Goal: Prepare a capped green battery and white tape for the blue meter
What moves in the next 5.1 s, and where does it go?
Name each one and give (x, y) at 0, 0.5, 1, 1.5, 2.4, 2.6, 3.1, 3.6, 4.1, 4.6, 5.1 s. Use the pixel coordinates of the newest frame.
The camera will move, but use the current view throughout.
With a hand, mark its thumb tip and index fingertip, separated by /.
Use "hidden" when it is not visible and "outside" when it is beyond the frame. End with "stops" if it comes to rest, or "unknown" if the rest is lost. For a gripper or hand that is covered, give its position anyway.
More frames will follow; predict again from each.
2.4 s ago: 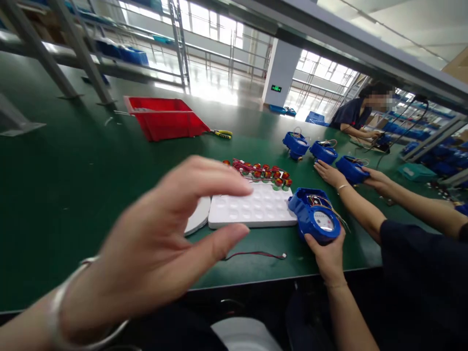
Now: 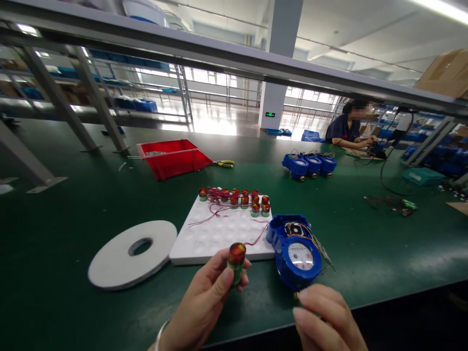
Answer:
green battery with red cap: (236, 263) (217, 322) (248, 320) (255, 317) (259, 325) (258, 326) (256, 328) (265, 312) (264, 326) (272, 321) (269, 314)
left hand: (230, 268)/(241, 256) (220, 336)/(211, 307) (251, 331)/(243, 319) (244, 340)/(249, 334) (260, 323)/(274, 306) (258, 319)/(277, 309) (255, 310)/(280, 335) (260, 336)/(266, 290) (267, 346)/(264, 319) (247, 350)/(249, 331) (255, 323)/(259, 313)
right hand: (300, 328)/(291, 320) outside/(227, 304) (267, 337)/(264, 288) (270, 337)/(277, 283) (273, 302)/(270, 288) (274, 301)/(271, 289) (272, 306)/(267, 294) (279, 306)/(274, 296) (285, 343)/(274, 300) (294, 330)/(281, 297) (282, 322)/(275, 288)

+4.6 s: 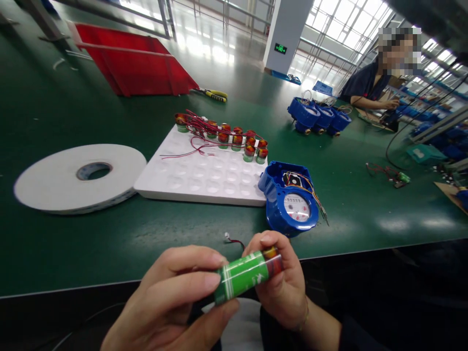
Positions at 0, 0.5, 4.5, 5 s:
green battery with red cap: (247, 273) (245, 263) (318, 195) (295, 196)
white tape roll: (83, 177) (83, 177) hidden (172, 241)
open blue water meter: (290, 199) (290, 199) (277, 197) (244, 204)
left hand: (212, 296)/(215, 287) (226, 271)/(233, 258) unknown
right hand: (274, 285)/(263, 249) (261, 276)/(256, 239) (328, 195)/(318, 188) (297, 194)/(288, 189)

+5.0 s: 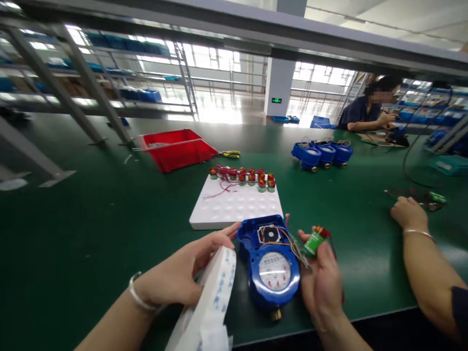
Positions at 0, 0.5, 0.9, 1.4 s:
green battery with red cap: (316, 241) (330, 187) (297, 197) (250, 231)
white tape roll: (208, 304) (245, 240) (226, 234) (212, 249)
open blue water meter: (268, 261) (273, 275) stops
left hand: (212, 306)/(227, 254) (228, 220)/(223, 179) (211, 218)/(197, 184) (212, 221)/(214, 187)
right hand: (317, 239)/(307, 233) (350, 192)/(330, 163) (313, 201)/(287, 180) (266, 237)/(241, 215)

